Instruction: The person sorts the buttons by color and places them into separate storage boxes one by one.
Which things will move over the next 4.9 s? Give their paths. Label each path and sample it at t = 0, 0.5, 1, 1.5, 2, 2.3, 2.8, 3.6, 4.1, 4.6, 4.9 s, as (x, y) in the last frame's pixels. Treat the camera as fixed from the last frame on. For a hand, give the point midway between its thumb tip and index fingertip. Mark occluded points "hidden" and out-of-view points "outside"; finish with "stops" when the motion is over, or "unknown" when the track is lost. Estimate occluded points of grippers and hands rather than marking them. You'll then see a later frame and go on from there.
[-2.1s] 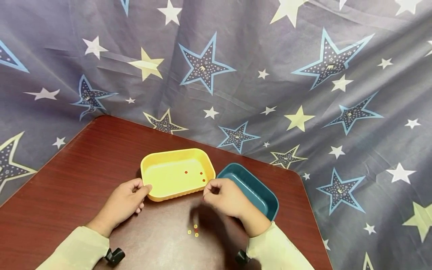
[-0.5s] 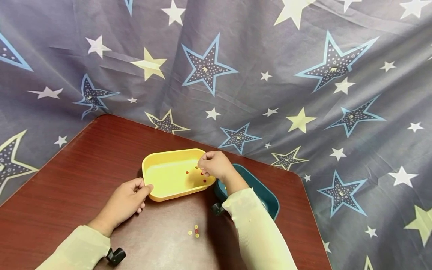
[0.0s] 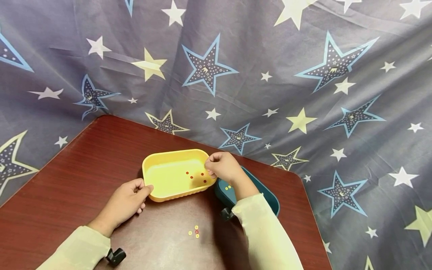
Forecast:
yellow button: (197, 236) (197, 236) (197, 236) (197, 236) (198, 235) (198, 235) (201, 233) (205, 229) (227, 206) (237, 189) (240, 185)
right hand: (202, 166) (209, 190) (202, 223) (196, 232) (197, 234) (196, 236) (197, 236) (204, 231) (223, 206) (234, 188) (235, 184)

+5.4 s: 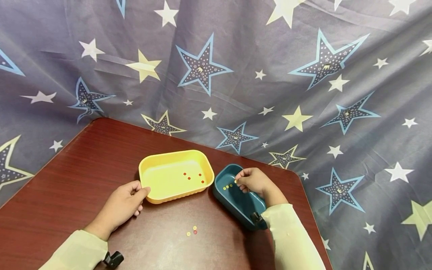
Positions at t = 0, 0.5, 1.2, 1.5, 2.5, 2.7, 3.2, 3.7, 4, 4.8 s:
yellow button: (236, 181) (231, 190) stops
right hand: (232, 181) (233, 181) (214, 206) (200, 218) (192, 225) (193, 225) (192, 227) (192, 229) (195, 226) (192, 226)

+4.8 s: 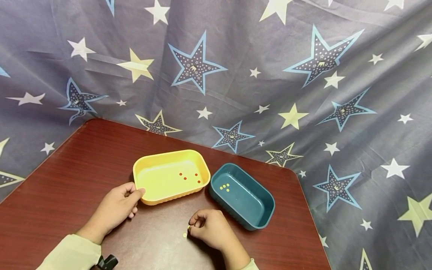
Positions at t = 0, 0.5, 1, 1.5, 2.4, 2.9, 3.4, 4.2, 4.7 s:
yellow button: hidden hidden hidden (193, 224) (225, 193) (225, 187) (224, 187) (220, 193) (220, 193)
right hand: (188, 227) (186, 229) (188, 229) (191, 224) (222, 191) (222, 186) (222, 187) (196, 228) (190, 236)

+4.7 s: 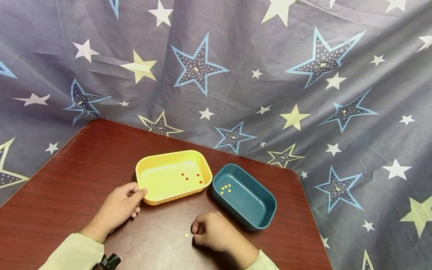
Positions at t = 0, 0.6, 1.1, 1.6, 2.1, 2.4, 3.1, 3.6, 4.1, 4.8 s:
red button: (194, 234) (195, 235) (195, 233) (199, 218) (201, 190) (198, 179) (192, 173) (190, 185) stops
right hand: (192, 235) (193, 238) (193, 233) (196, 217) (196, 191) (194, 179) (189, 173) (191, 176) (195, 202) (185, 234)

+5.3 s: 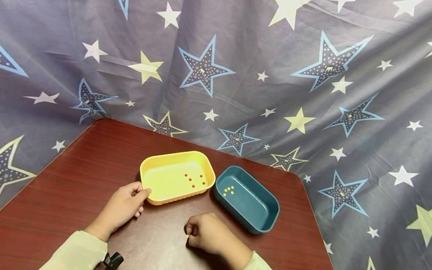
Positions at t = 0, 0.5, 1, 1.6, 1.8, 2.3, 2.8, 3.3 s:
yellow button: (188, 236) (185, 237) hidden hidden hidden (229, 185) (233, 181) (229, 188)
right hand: (187, 237) (185, 239) (183, 242) (190, 231) (200, 219) (225, 185) (229, 180) unknown

